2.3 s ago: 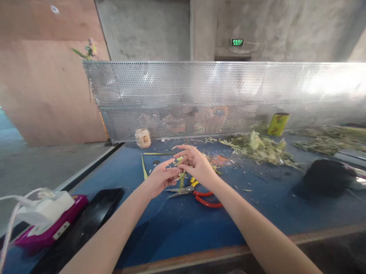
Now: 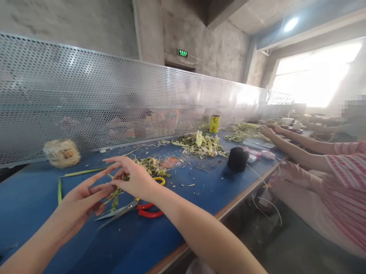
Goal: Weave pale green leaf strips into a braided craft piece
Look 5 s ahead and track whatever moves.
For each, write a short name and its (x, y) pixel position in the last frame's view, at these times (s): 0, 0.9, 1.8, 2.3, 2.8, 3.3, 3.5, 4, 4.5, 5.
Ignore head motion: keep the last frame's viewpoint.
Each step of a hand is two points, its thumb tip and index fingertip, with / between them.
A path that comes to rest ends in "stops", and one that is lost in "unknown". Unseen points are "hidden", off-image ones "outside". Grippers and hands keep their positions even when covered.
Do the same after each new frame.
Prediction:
braided green leaf piece: (115, 193) (117, 190) (115, 187) (112, 189) (114, 190) (116, 189) (114, 191) (113, 195) (117, 193) (113, 205)
left hand: (116, 185)/(113, 169) (118, 187)/(113, 168) (115, 186)/(112, 174) (112, 185)/(108, 173) (113, 185)/(107, 173) (114, 188)/(114, 176) (111, 189)/(113, 178) (110, 185)/(107, 170) (112, 190)/(109, 172) (113, 202)/(121, 178)
right hand: (112, 182)/(103, 159) (111, 183)/(110, 159) (114, 181)/(116, 159) (113, 186)/(112, 187) (116, 188)/(118, 188) (121, 185)/(122, 187) (118, 192)/(118, 192) (116, 192)/(115, 195) (120, 186)/(117, 187) (116, 201)/(115, 202)

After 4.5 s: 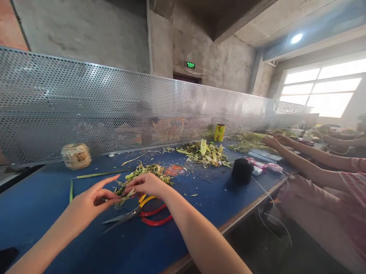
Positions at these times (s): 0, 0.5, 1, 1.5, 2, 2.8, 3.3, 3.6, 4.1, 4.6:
braided green leaf piece: (124, 198) (120, 210) (117, 206) (120, 200) (123, 194) (121, 193) stops
left hand: (120, 195)/(118, 177) (119, 207)/(128, 184) (116, 201)/(119, 173) (116, 195)/(114, 170) (121, 192)/(112, 168) (121, 189)/(108, 176) (120, 189)/(103, 174) (119, 188)/(98, 171) (118, 188)/(94, 173) (121, 192)/(102, 164)
right hand: (127, 191)/(124, 193) (122, 206)/(121, 207) (119, 208)/(119, 205) (120, 202)/(118, 200) (121, 199)/(117, 199) (118, 190)/(117, 189) (121, 189)/(118, 188) (121, 188)/(119, 186) (120, 191)/(118, 188) (120, 187)/(120, 186)

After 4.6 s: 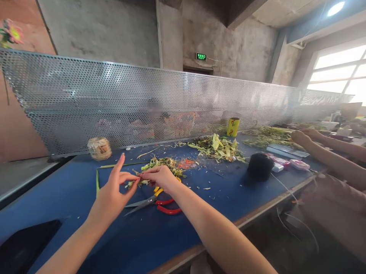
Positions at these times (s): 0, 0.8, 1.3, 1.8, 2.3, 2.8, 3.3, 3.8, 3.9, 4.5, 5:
braided green leaf piece: (140, 180) (141, 180) (134, 184) (134, 180) (135, 180) (136, 180) (136, 180) (135, 180) (134, 180) (135, 181) (137, 179)
left hand: (139, 180)/(122, 154) (141, 180)/(137, 167) (140, 187)/(139, 168) (133, 179)/(132, 164) (135, 180)/(131, 163) (136, 179)/(127, 162) (137, 182)/(129, 161) (134, 180)/(125, 162) (134, 181)/(125, 162) (136, 183)/(127, 165) (134, 179)/(125, 166)
right hand: (138, 176)/(138, 175) (138, 180)/(137, 178) (136, 183)/(134, 181) (135, 177)/(131, 169) (135, 178)/(130, 168) (136, 179)/(134, 174) (135, 180)/(135, 172) (133, 183)/(135, 174) (133, 183)/(135, 175) (135, 179)/(136, 172) (136, 178)/(140, 172)

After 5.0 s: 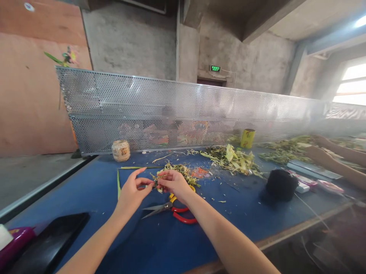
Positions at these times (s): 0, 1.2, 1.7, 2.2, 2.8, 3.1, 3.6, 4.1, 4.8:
left hand: (154, 182)/(145, 169) (156, 183)/(146, 164) (156, 185)/(145, 159) (156, 187)/(153, 162) (158, 184)/(148, 159) (158, 185)/(152, 161) (159, 186)/(146, 160) (161, 186)/(142, 161) (160, 189)/(148, 165)

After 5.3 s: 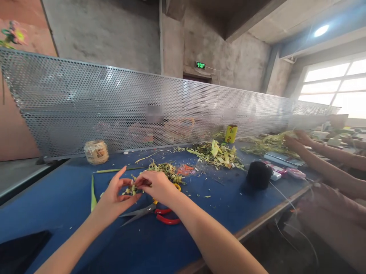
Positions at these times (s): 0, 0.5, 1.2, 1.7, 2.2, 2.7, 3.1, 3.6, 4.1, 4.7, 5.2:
braided green leaf piece: (133, 189) (133, 189) (138, 189) (137, 193) (139, 189) (136, 190) (139, 184) (144, 187) (142, 185) (141, 189) (142, 189)
left hand: (140, 192)/(127, 167) (140, 189)/(131, 169) (135, 184)/(124, 164) (137, 185)/(122, 162) (136, 185)/(116, 160) (132, 185)/(115, 159) (128, 187)/(116, 161) (136, 200)/(132, 166) (133, 197)/(132, 169) (140, 193)/(122, 165) (137, 192)/(120, 164)
right hand: (142, 188)/(135, 188) (141, 185)/(133, 187) (141, 182)/(132, 180) (140, 184)/(132, 185) (143, 183)/(132, 183) (141, 185)/(135, 181) (142, 184)/(146, 172) (150, 188)/(148, 178) (144, 180)/(153, 174) (140, 184)/(147, 178) (141, 184)/(147, 179)

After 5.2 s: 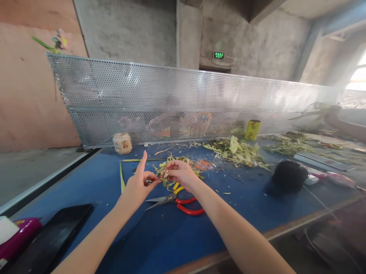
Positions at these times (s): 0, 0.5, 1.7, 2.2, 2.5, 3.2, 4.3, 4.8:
left hand: (159, 178)/(144, 152) (159, 180)/(150, 153) (158, 172)/(147, 155) (162, 178)/(155, 155) (166, 182)/(152, 155) (166, 179)/(157, 156) (161, 176)/(154, 165) (162, 178)/(156, 165)
right hand: (163, 172)/(168, 167) (163, 171)/(169, 168) (164, 172)/(168, 168) (165, 172)/(168, 168) (165, 172)/(168, 168) (165, 173)/(168, 169) (163, 170)/(168, 173) (163, 178)/(168, 188)

